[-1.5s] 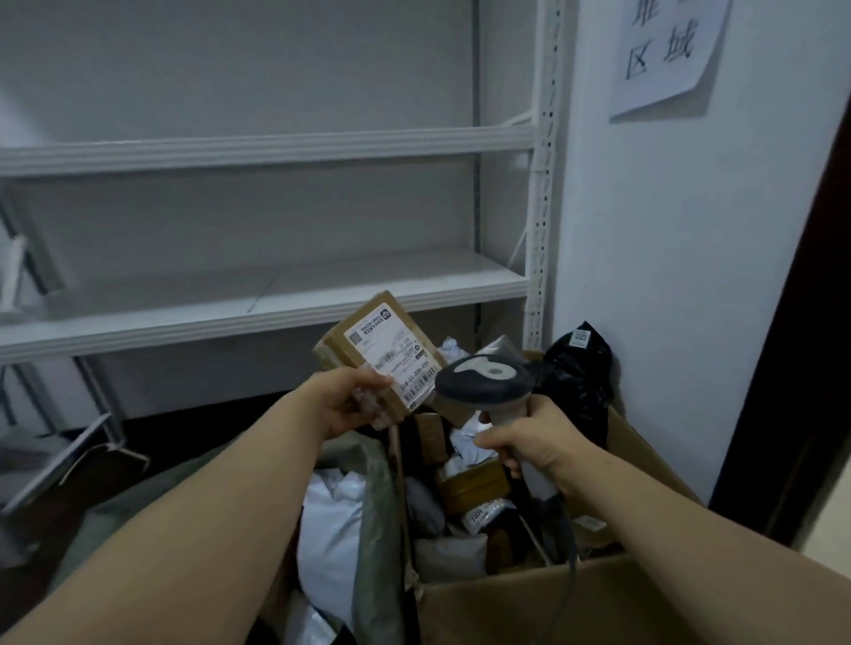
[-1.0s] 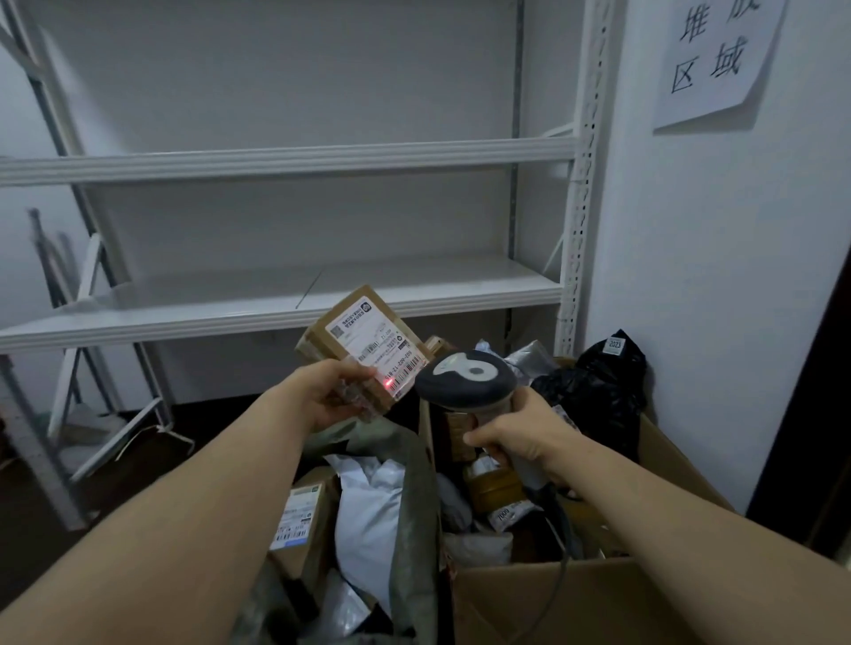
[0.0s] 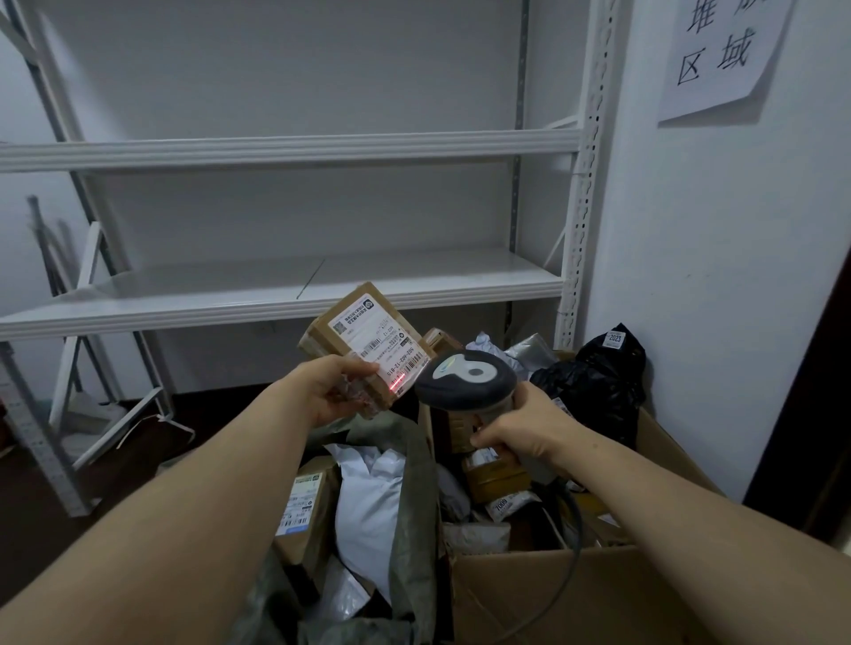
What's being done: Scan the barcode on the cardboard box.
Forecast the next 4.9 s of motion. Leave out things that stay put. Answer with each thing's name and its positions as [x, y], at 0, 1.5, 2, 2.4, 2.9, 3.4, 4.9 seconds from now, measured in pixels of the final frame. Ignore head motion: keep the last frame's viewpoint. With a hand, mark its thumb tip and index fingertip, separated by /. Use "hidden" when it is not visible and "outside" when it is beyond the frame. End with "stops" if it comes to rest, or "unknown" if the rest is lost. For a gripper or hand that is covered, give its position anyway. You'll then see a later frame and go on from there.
gray handheld barcode scanner: [479, 395] [463, 381] [461, 381] [451, 387] [472, 387] [462, 398] [487, 431]
small cardboard box with white labels: [367, 346] [365, 350] [363, 355] [360, 359] [362, 388] [373, 386] [355, 573]
left hand: [379, 375]/[371, 365] [382, 383]/[371, 370] [380, 390]/[368, 376] [375, 394]/[364, 380] [354, 429]/[312, 363] [363, 429]/[325, 358] [375, 509]/[353, 492]
right hand: [478, 445]/[472, 427] [456, 427]/[459, 415] [448, 426]/[453, 413] [441, 433]/[446, 420] [446, 421]/[451, 416] [441, 432]/[444, 425] [466, 459]/[473, 453]

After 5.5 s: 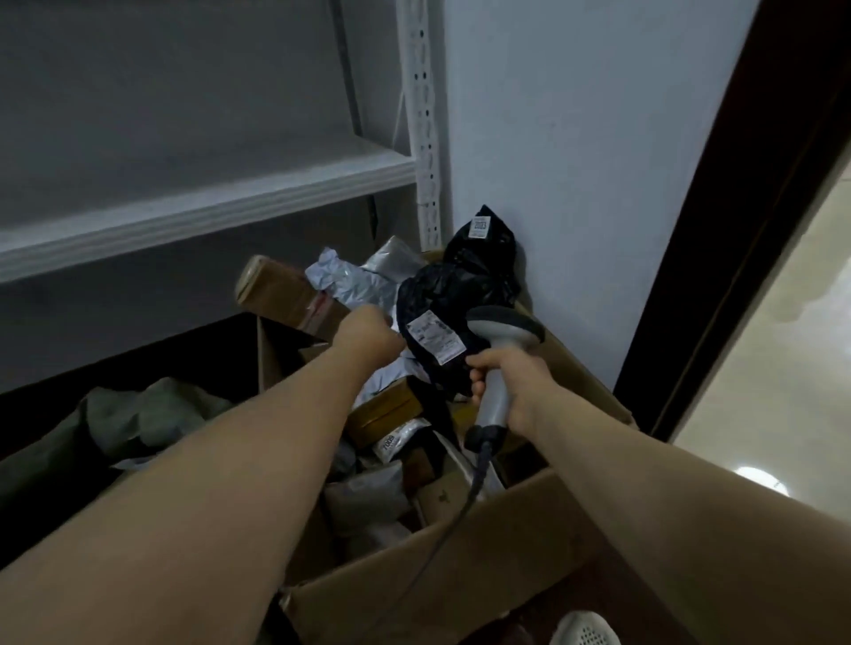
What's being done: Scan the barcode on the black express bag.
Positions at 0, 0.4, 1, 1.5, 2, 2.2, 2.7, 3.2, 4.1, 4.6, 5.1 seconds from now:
gray handheld barcode scanner: [503, 347] [499, 332] [496, 331] [380, 347] [295, 355] [290, 356] [284, 352] [278, 351] [306, 427] [291, 468] [249, 473]
large black express bag with shipping label: [449, 317] [463, 317] [426, 324] [263, 327] [159, 313] [155, 310] [151, 314] [154, 314] [213, 519] [231, 537] [137, 456]
left hand: [388, 341]/[383, 343] [456, 296]/[455, 260] [388, 276]/[378, 269] [158, 348]/[160, 347] [57, 381]/[62, 369] [57, 380]/[64, 366] [54, 380]/[53, 369] [60, 376]/[56, 367] [97, 531]/[12, 523] [152, 488]/[105, 482] [37, 362]/[41, 389]
right hand: [463, 369]/[475, 371] [474, 346]/[479, 350] [470, 355]/[473, 350] [338, 393]/[349, 401] [247, 412]/[255, 432] [244, 419]/[254, 436] [236, 417]/[247, 436] [230, 421]/[240, 435] [234, 482]/[286, 455] [256, 524]/[287, 515] [251, 548]/[265, 528]

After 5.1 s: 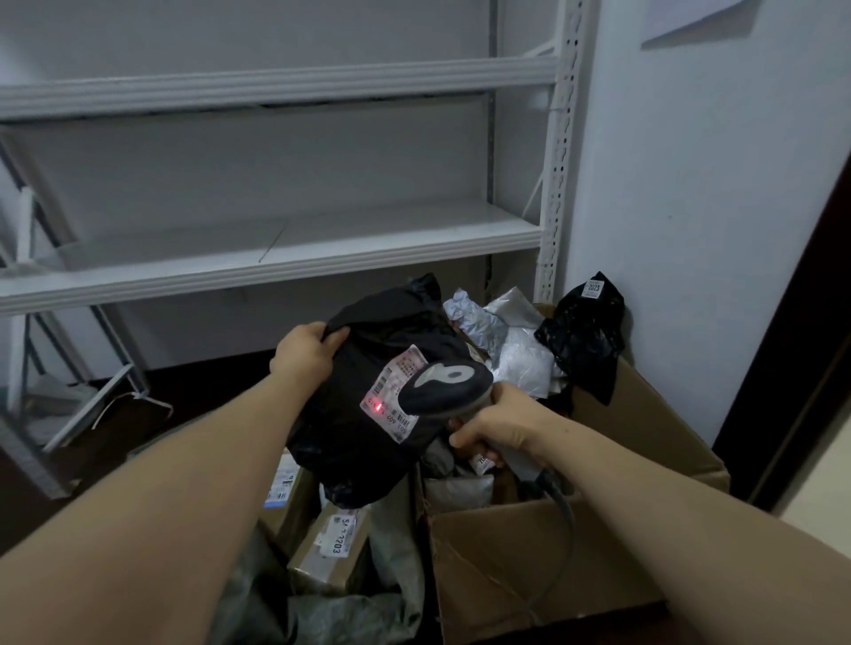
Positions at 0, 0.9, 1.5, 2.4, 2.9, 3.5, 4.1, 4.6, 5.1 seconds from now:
gray handheld barcode scanner: [460, 403] [449, 388] [460, 370] [451, 356] [443, 359] [424, 374] [473, 404] [503, 406] [479, 375]
large black express bag with shipping label: [372, 392] [358, 380] [349, 337] [342, 327] [341, 332] [316, 371] [378, 514] [388, 511] [359, 505]
left hand: [343, 326]/[333, 343] [327, 310]/[318, 332] [279, 303]/[283, 326] [268, 301]/[275, 324] [266, 308]/[273, 328] [240, 343]/[252, 374] [381, 393]/[330, 381] [413, 400]/[405, 394] [348, 404]/[368, 381]
right hand: [455, 445]/[465, 435] [449, 432]/[451, 411] [422, 392]/[434, 408] [409, 377]/[429, 388] [403, 379]/[421, 391] [389, 391]/[401, 403] [445, 421]/[447, 431] [472, 420]/[477, 430] [450, 414]/[455, 401]

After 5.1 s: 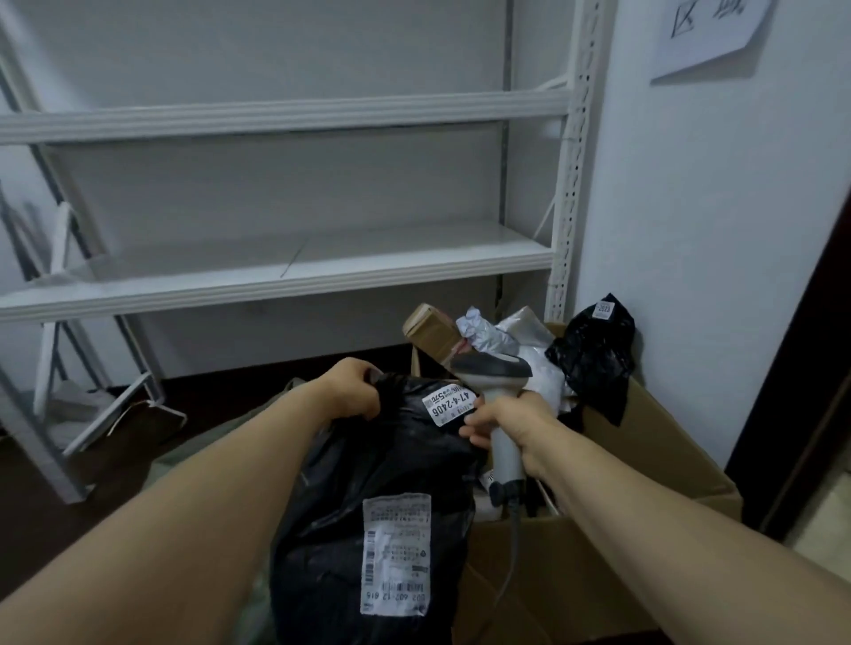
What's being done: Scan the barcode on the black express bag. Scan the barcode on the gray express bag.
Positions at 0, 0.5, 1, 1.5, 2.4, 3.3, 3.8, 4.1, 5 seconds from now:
gray handheld barcode scanner: [496, 390] [464, 384] [434, 403] [434, 404] [439, 398] [448, 408] [565, 404] [538, 363] [551, 380]
large black express bag with shipping label: [379, 512] [347, 532] [327, 531] [329, 534] [304, 537] [308, 490] stops
light gray express bag: [487, 334] [487, 334] [487, 334] [487, 334] [487, 334] [487, 334] [487, 334] [487, 334] [507, 355]
left hand: [371, 413]/[389, 392] [391, 388]/[364, 394] [358, 361]/[350, 381] [359, 362]/[352, 381] [346, 435]/[326, 402] [360, 467]/[348, 453] [470, 413]/[468, 416] [466, 364]/[457, 362] [491, 347]/[493, 341]
right hand: [467, 426]/[473, 414] [442, 423]/[446, 410] [435, 443]/[441, 433] [445, 438]/[446, 437] [437, 438]/[438, 433] [422, 430]/[429, 439] [536, 405]/[541, 417] [513, 366]/[512, 373] [531, 386]/[529, 391]

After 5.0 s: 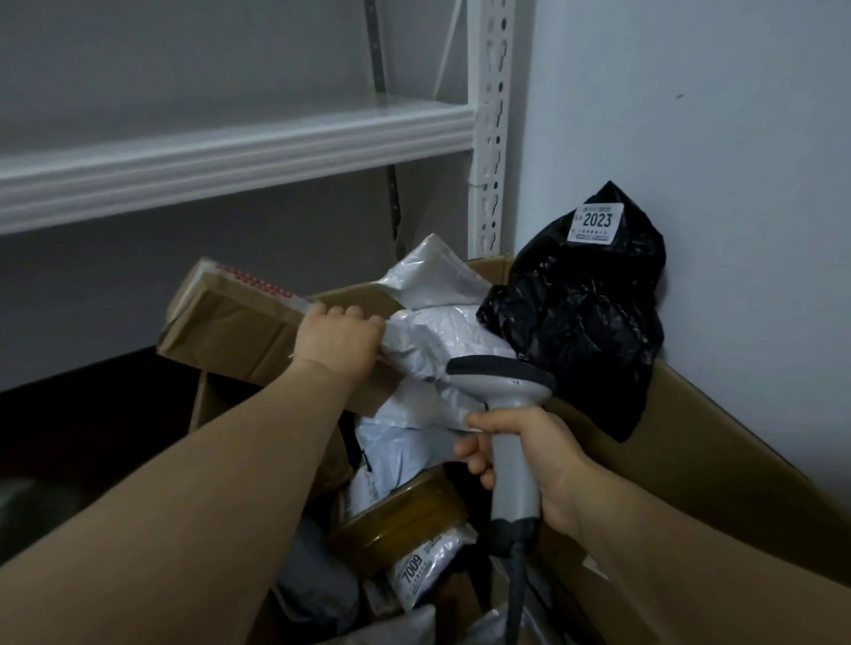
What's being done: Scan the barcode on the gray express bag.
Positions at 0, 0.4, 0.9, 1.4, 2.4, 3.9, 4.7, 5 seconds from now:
gray handheld barcode scanner: [507, 404] [553, 379] hidden hidden hidden hidden hidden hidden
light gray express bag: [406, 343] [364, 385] hidden hidden hidden hidden hidden hidden
left hand: [371, 332]/[375, 315] [320, 447]/[340, 402] unknown
right hand: [463, 425]/[458, 438] [463, 389]/[470, 399] unknown

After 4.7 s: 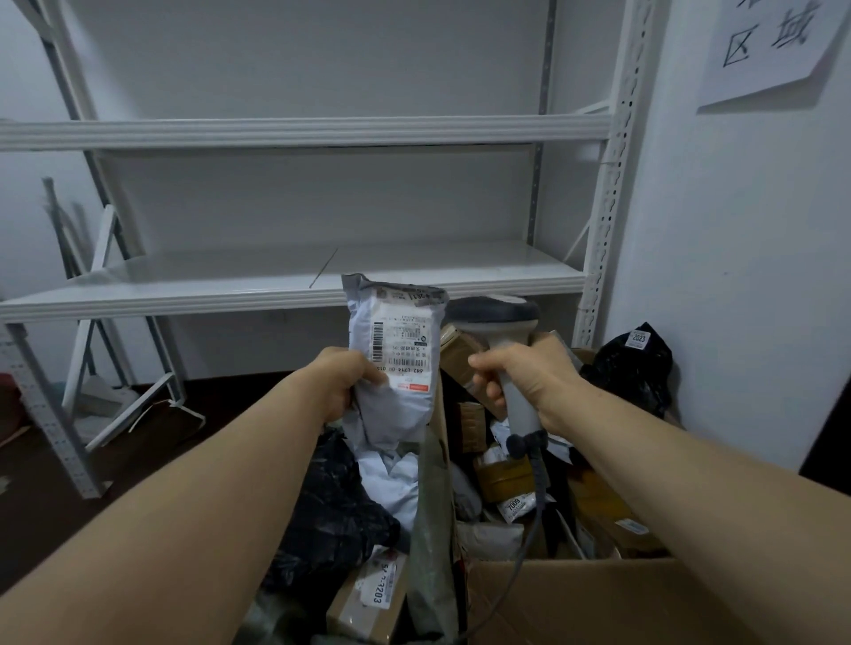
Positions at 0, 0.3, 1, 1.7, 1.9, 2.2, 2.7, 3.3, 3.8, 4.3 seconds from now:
gray handheld barcode scanner: [499, 336] [524, 319] [524, 329] [489, 373] [491, 368] [493, 366] [487, 368] [481, 368] [474, 370] [469, 371]
light gray express bag: [395, 359] [415, 403] [442, 428] [394, 402] [392, 401] [389, 401] [383, 405] [378, 406] [373, 408] [371, 409]
left hand: [381, 388]/[386, 373] [392, 421]/[415, 412] [442, 366]/[441, 365] [393, 342]/[379, 346] [389, 342]/[377, 346] [386, 343]/[374, 349] [382, 347]/[371, 350] [377, 349]/[362, 353] [370, 350]/[357, 354] [369, 352]/[355, 357]
right hand: [470, 363]/[475, 365] [466, 348]/[497, 331] [479, 345]/[498, 341] [467, 405]/[477, 399] [475, 403]/[484, 402] [475, 402]/[482, 402] [464, 404]/[473, 401] [459, 405]/[465, 394] [451, 408]/[460, 393] [448, 407]/[459, 394]

